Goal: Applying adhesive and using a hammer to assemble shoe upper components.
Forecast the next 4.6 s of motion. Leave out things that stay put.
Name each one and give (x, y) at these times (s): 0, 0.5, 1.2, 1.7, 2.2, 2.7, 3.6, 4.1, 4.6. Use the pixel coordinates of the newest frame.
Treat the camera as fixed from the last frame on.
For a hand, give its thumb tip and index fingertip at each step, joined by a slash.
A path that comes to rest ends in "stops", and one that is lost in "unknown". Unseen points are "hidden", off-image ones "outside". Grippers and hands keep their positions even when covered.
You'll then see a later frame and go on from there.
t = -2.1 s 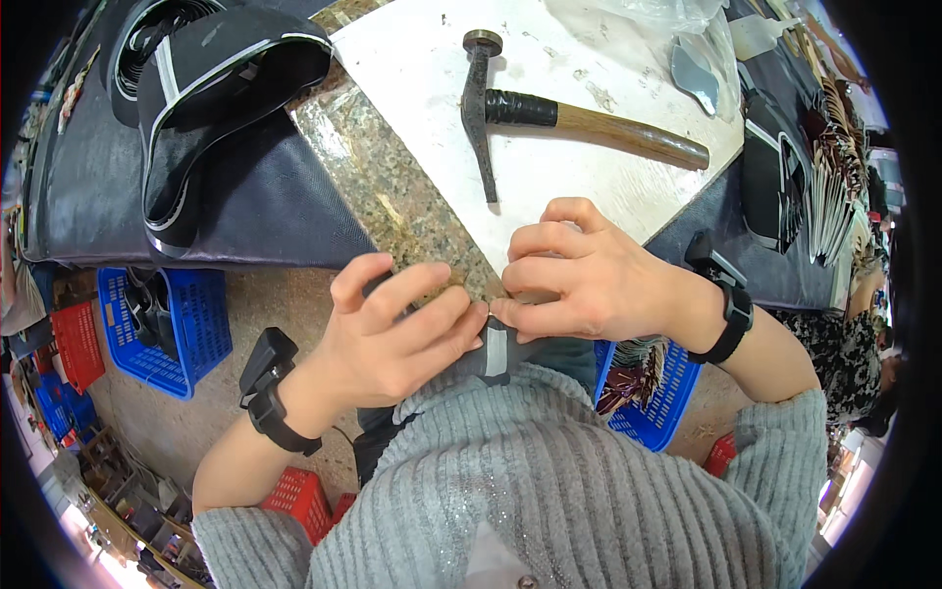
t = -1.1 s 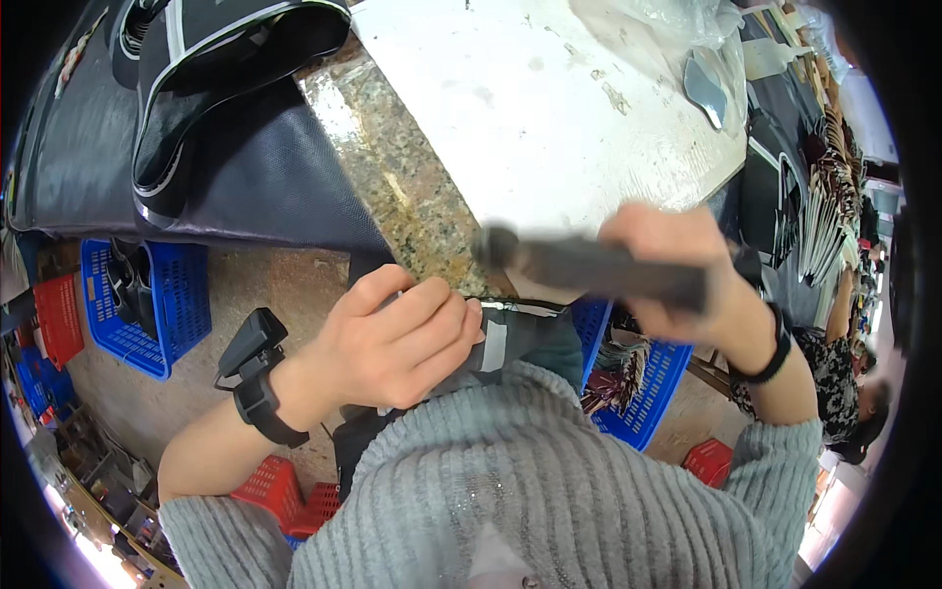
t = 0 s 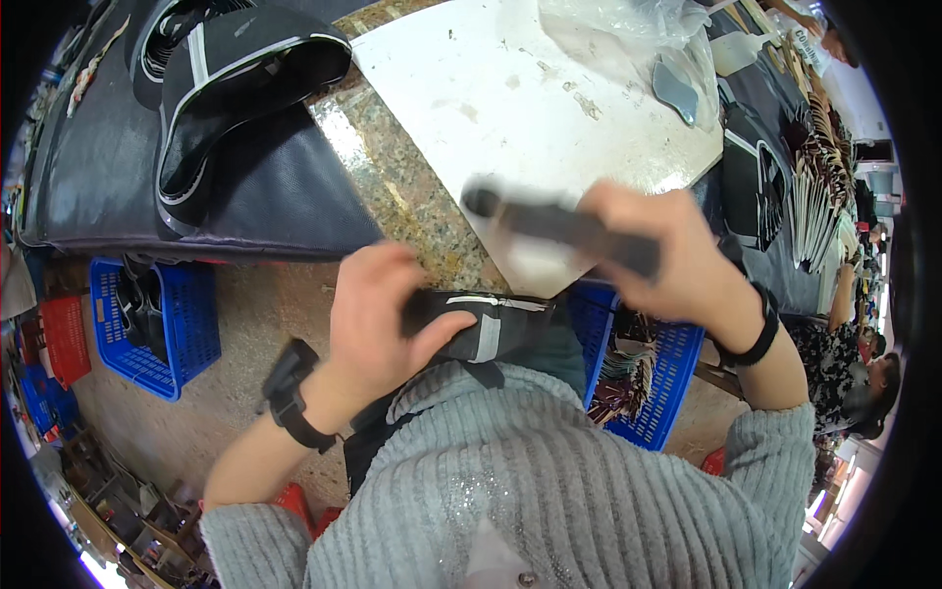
hammer with wooden handle: (592, 236) (581, 123) stops
black shoe upper with grey trim: (474, 327) (449, 382) (403, 347) (422, 367) (479, 355) (516, 322) (474, 244) (517, 215) (484, 243)
left hand: (455, 312)/(418, 272) (425, 349)/(402, 351) (360, 394)/(288, 273) (309, 202)/(301, 276) (438, 212)/(412, 232) (477, 170)/(474, 209) (429, 76)/(483, 65) (485, 226)/(470, 194) (444, 277)/(480, 269)
right hand: (574, 256)/(596, 220) (517, 243)/(497, 185) (443, 331)/(350, 258) (481, 287)/(413, 249) (512, 263)/(474, 244) (546, 187)/(513, 174) (644, 76)/(518, 104) (591, 163)/(557, 170) (519, 266)/(496, 242)

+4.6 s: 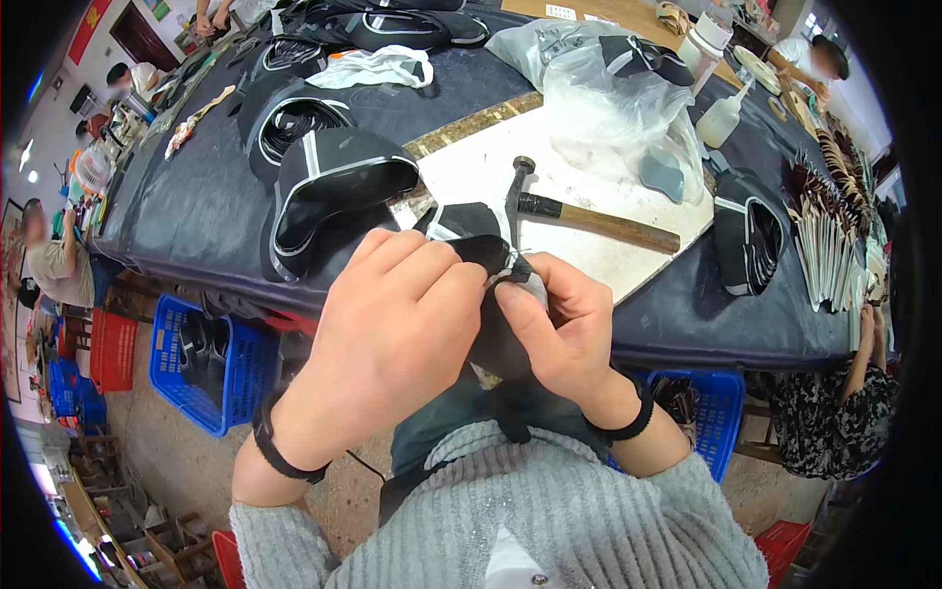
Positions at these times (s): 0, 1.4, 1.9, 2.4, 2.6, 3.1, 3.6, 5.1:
black shoe upper with grey trim: (483, 272) (463, 271) (458, 268) (451, 273) (457, 326) (487, 423) (508, 378) (520, 376)
left hand: (461, 287)/(474, 275) (459, 314)/(457, 311) (450, 295)/(458, 293) (460, 303)/(457, 290) (452, 347)/(461, 325) (474, 419)/(462, 383) (493, 343)/(493, 331) (480, 385)/(496, 364)
right hand: (505, 289)/(494, 278) (491, 303)/(487, 293) (484, 302)/(482, 299) (498, 303)/(506, 271) (479, 358)/(473, 322) (509, 415)/(515, 384) (516, 355)/(513, 322) (542, 365)/(523, 346)

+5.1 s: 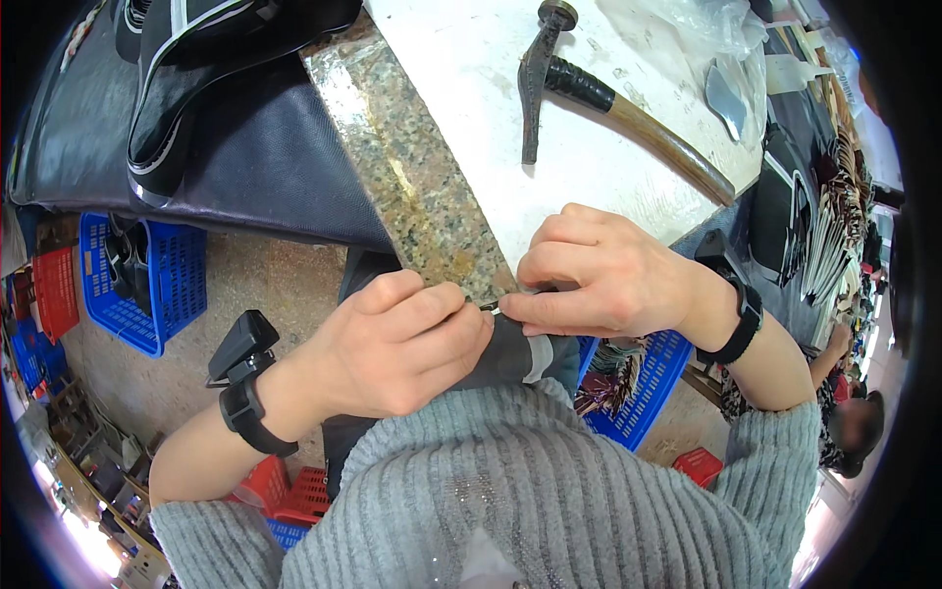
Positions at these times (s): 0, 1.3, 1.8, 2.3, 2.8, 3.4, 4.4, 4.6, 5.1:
black shoe upper with grey trim: (508, 350) (520, 346) (484, 372) (463, 385) (477, 355) (491, 355) (486, 355) (483, 358) (495, 359)
left hand: (447, 351)/(474, 329) (446, 351)/(485, 318) (434, 363)/(481, 335) (441, 344)/(413, 322) (428, 329)/(468, 299) (437, 336)/(466, 317) (426, 351)/(456, 338) (425, 343)/(466, 324) (439, 351)/(463, 330)
right hand: (539, 333)/(519, 308) (546, 328)/(537, 300) (539, 384)/(546, 344) (528, 364)/(523, 343) (523, 331)/(526, 303) (547, 341)/(526, 331) (550, 354)/(511, 338) (547, 352)/(514, 332) (533, 346)/(528, 324)

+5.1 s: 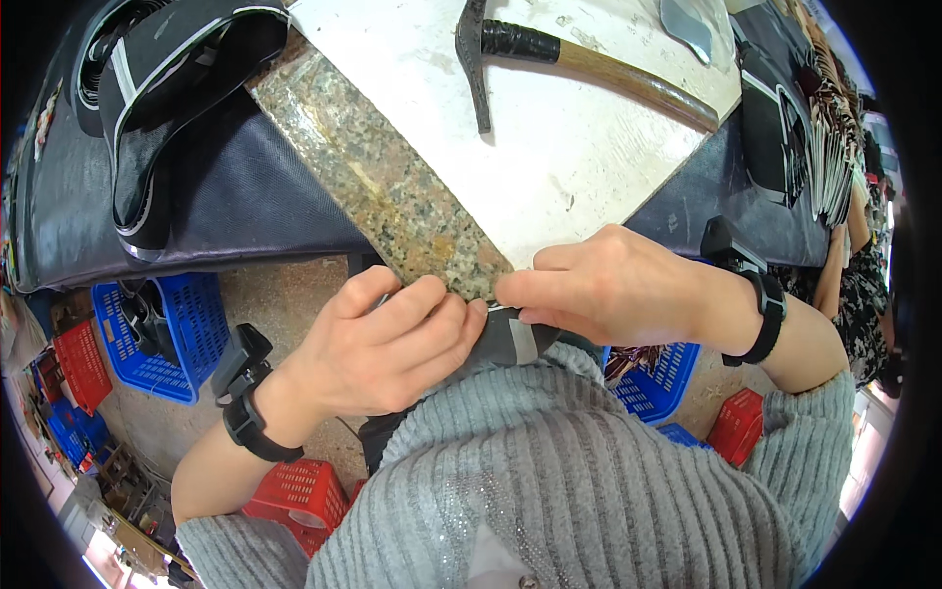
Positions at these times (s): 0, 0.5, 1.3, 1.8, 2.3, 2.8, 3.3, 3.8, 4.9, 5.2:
hammer with wooden handle: (575, 56) (575, 56) (575, 56) (589, 58) (608, 298) (623, 292) (568, 61) (719, 121) stops
black shoe upper with grey trim: (500, 339) (506, 341) (502, 343) (504, 331) (491, 343) (488, 342) (264, 442) (210, 243) (357, 334) (341, 317)
left hand: (444, 341)/(462, 316) (450, 344)/(472, 315) (447, 339)/(473, 319) (455, 351)/(467, 322) (453, 356)/(463, 328) (458, 342)/(452, 315) (183, 425)/(182, 408) (357, 429)/(241, 283) (174, 184)/(215, 125) (149, 183)/(181, 107)
right hand: (538, 318)/(526, 297) (558, 319)/(524, 312) (554, 325)/(522, 312) (571, 80)/(551, 30) (597, 325)/(626, 281) (622, 312)/(631, 276) (538, 66)/(546, 26) (271, 79)/(254, 111) (288, 73)/(276, 78) (308, 72)/(272, 80)

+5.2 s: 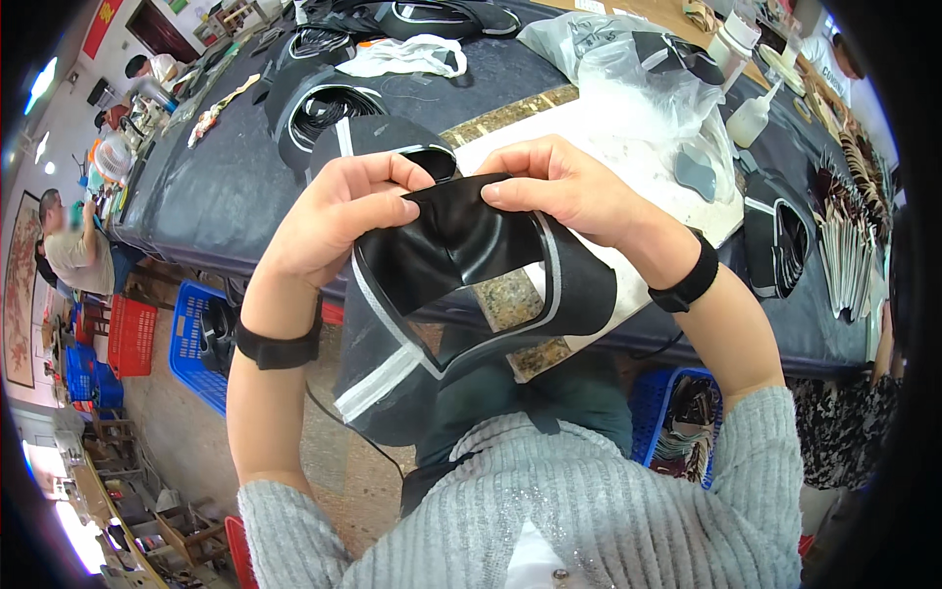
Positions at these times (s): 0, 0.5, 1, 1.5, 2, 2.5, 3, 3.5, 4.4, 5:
black shoe upper with grey trim: (468, 306) (464, 292) (485, 293) (494, 290) (498, 287) (513, 287) (521, 293) (530, 293) (669, 276) (722, 313)
left hand: (410, 210)/(427, 188) (424, 192)/(448, 187) (458, 188)/(458, 191) (466, 195)/(462, 200) (478, 196)/(476, 202) (480, 192)/(480, 200) (479, 185)/(485, 189) (476, 161)/(491, 194) (632, 190)/(646, 182) (747, 285)/(740, 273)
right hand: (484, 197)/(465, 194) (500, 193)/(480, 194) (487, 200)/(480, 196) (487, 185)/(484, 192) (499, 187)/(493, 190) (505, 171)/(498, 180) (498, 208)/(499, 206) (506, 211)/(508, 212) (686, 197)/(690, 187) (786, 350)/(802, 324)

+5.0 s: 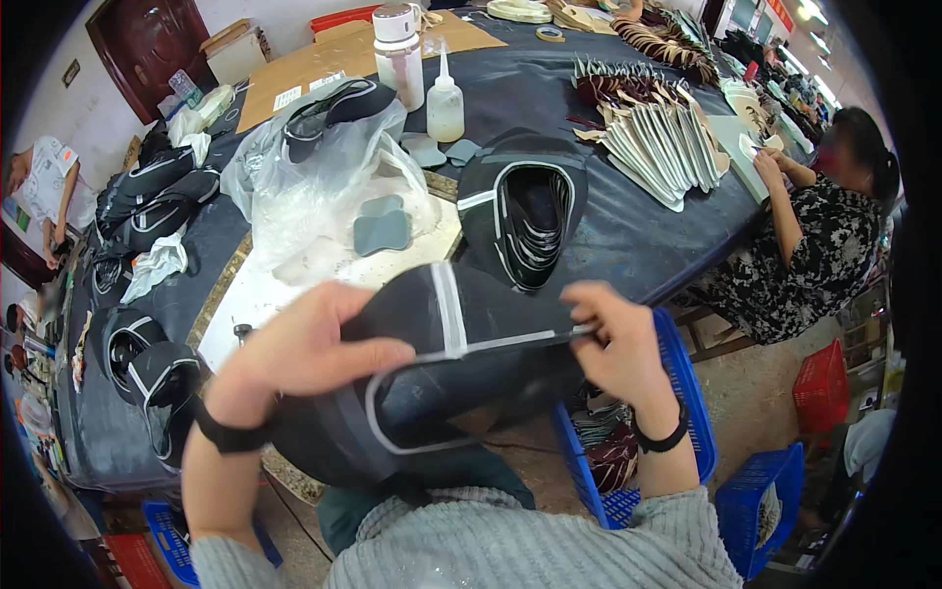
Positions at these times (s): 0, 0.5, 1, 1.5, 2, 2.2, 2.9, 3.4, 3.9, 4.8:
black shoe upper with grey trim: (434, 375) (454, 363) (528, 254) (518, 263) (518, 263) (518, 263) (519, 200) (515, 169) (516, 67) (408, 193)
stack of black shoe uppers: (527, 209) (527, 209) (527, 209) (527, 209) (527, 209) (527, 209) (518, 202) (516, 174) (522, 72) (409, 198)
left hand: (411, 353)/(409, 338) (366, 323)/(396, 309) (522, 188)/(496, 133) (126, 371)/(131, 317) unknown
right hand: (583, 333)/(581, 298) (563, 425)/(566, 411) (526, 375)/(561, 354) (794, 365)/(803, 352) unknown

